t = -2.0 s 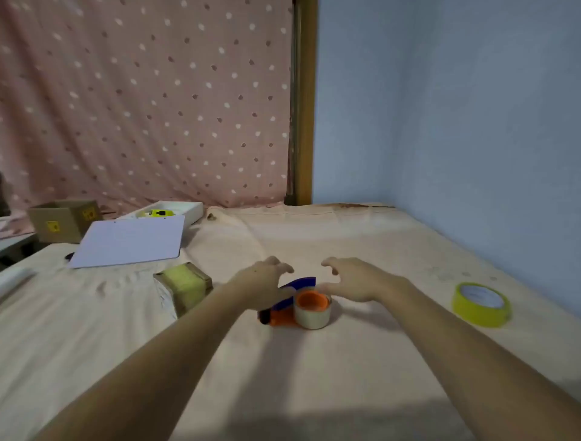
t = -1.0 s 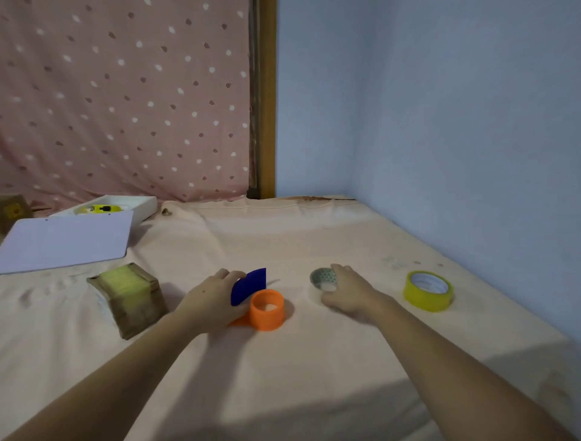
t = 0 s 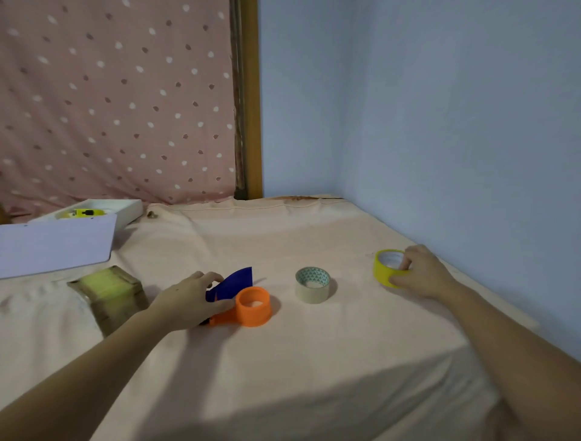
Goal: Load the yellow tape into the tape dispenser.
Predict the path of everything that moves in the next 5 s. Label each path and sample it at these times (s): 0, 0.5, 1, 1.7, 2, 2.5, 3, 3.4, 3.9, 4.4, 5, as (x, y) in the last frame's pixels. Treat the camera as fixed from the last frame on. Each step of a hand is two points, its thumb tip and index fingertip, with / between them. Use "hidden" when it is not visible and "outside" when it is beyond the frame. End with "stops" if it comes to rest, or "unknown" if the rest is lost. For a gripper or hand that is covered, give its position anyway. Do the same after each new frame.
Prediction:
blue and orange tape dispenser: (237, 299) (233, 300) (225, 297) (221, 297) (220, 298) (243, 303) (235, 298) stops
yellow tape roll: (392, 268) (271, 270) (236, 307) (236, 308) (234, 310) (261, 312) (265, 309) (258, 322) (258, 321) (257, 318) (256, 316)
left hand: (234, 299)/(223, 276) (214, 317)/(196, 304) (206, 318)/(186, 322) (239, 322)/(229, 326) (225, 322)/(222, 327) (224, 324)/(220, 328) (233, 330)/(222, 329) (233, 326)/(208, 316) (227, 314)/(206, 314) (222, 308)/(208, 311) (219, 310)/(211, 309)
right hand: (391, 286)/(404, 279) (278, 287)/(290, 275) (247, 323)/(257, 310) (235, 323)/(257, 305) (236, 326)/(260, 308) (270, 331)/(281, 306) (231, 322)/(241, 322) (241, 305)/(242, 314) (232, 308)/(237, 313) (228, 310)/(236, 315) (227, 307)/(235, 306)

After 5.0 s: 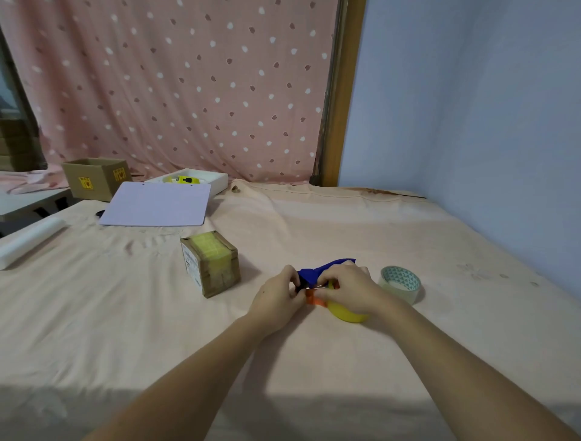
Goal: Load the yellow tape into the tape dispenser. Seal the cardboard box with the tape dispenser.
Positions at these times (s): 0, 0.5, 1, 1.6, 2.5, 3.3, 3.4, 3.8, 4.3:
blue and orange tape dispenser: (320, 282) (317, 281) (322, 282) (327, 285) (336, 287) (345, 296) (345, 297) (333, 275) (296, 251)
yellow tape roll: (349, 306) (345, 306) (348, 301) (351, 296) (357, 302) (365, 316) (367, 319) (352, 300) (316, 273)
left hand: (304, 291)/(296, 288) (306, 293)/(297, 293) (302, 286)/(293, 281) (301, 290)/(295, 291) (287, 286)/(286, 287) (287, 305)/(303, 300) (294, 295)/(304, 302) (282, 260)/(288, 264) (252, 238)/(269, 264)
right hand: (311, 290)/(318, 290) (315, 282)/(317, 291) (320, 303)/(319, 259) (328, 301)/(329, 263) (367, 293)/(354, 277) (360, 315)/(372, 293) (353, 302)/(375, 289) (346, 279)/(341, 257) (309, 256)/(306, 232)

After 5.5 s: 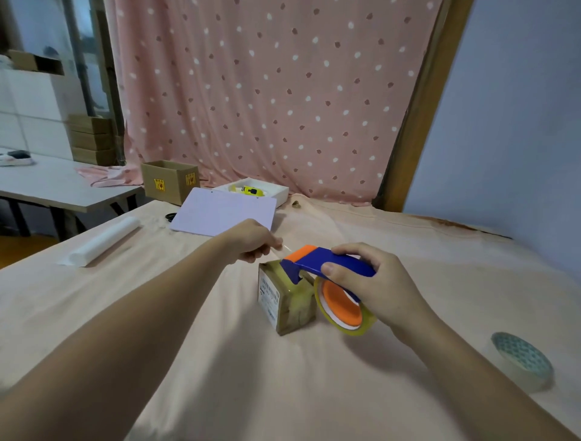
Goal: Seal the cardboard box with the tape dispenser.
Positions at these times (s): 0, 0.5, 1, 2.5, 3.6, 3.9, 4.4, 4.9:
blue and orange tape dispenser: (327, 272) (317, 276) (318, 279) (349, 344) (337, 309) (328, 327) (375, 320) (424, 317)
yellow tape roll: (345, 304) (333, 308) (337, 309) (367, 388) (364, 323) (352, 339) (392, 343) (423, 350)
small taped cardboard box: (285, 297) (285, 297) (284, 299) (291, 306) (288, 310) (289, 310) (293, 307) (301, 313)
left hand: (281, 243)/(277, 253) (278, 255)/(262, 258) (269, 274)/(269, 273) (295, 263)/(304, 264) (302, 271)/(299, 272) (304, 271)/(300, 272) (304, 267)/(299, 266) (278, 318)/(291, 270)
right hand: (327, 265)/(332, 251) (315, 266)/(322, 255) (318, 267)/(324, 258) (349, 342)/(352, 322) (318, 286)/(348, 289) (312, 309)/(332, 310) (384, 300)/(372, 302) (414, 329)/(421, 292)

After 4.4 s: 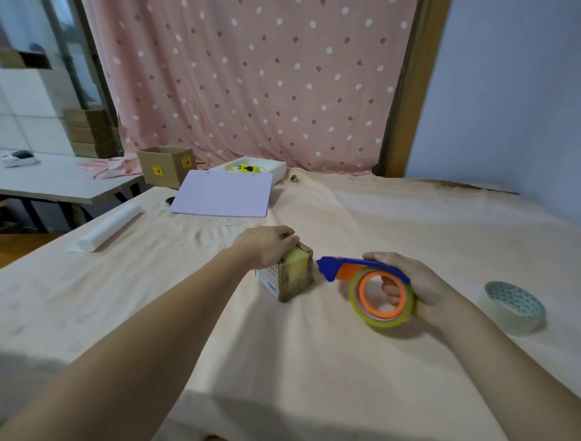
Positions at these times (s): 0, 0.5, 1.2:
blue and orange tape dispenser: (365, 276) (416, 272) (435, 284)
yellow tape roll: (380, 296) (412, 301) (455, 308)
small taped cardboard box: (286, 271) (295, 277) (385, 294)
left hand: (296, 234)/(293, 234) (273, 282)/(284, 238) (364, 303)/(354, 264)
right hand: (374, 258)/(364, 261) (406, 283)/(413, 248) (382, 298)/(380, 286)

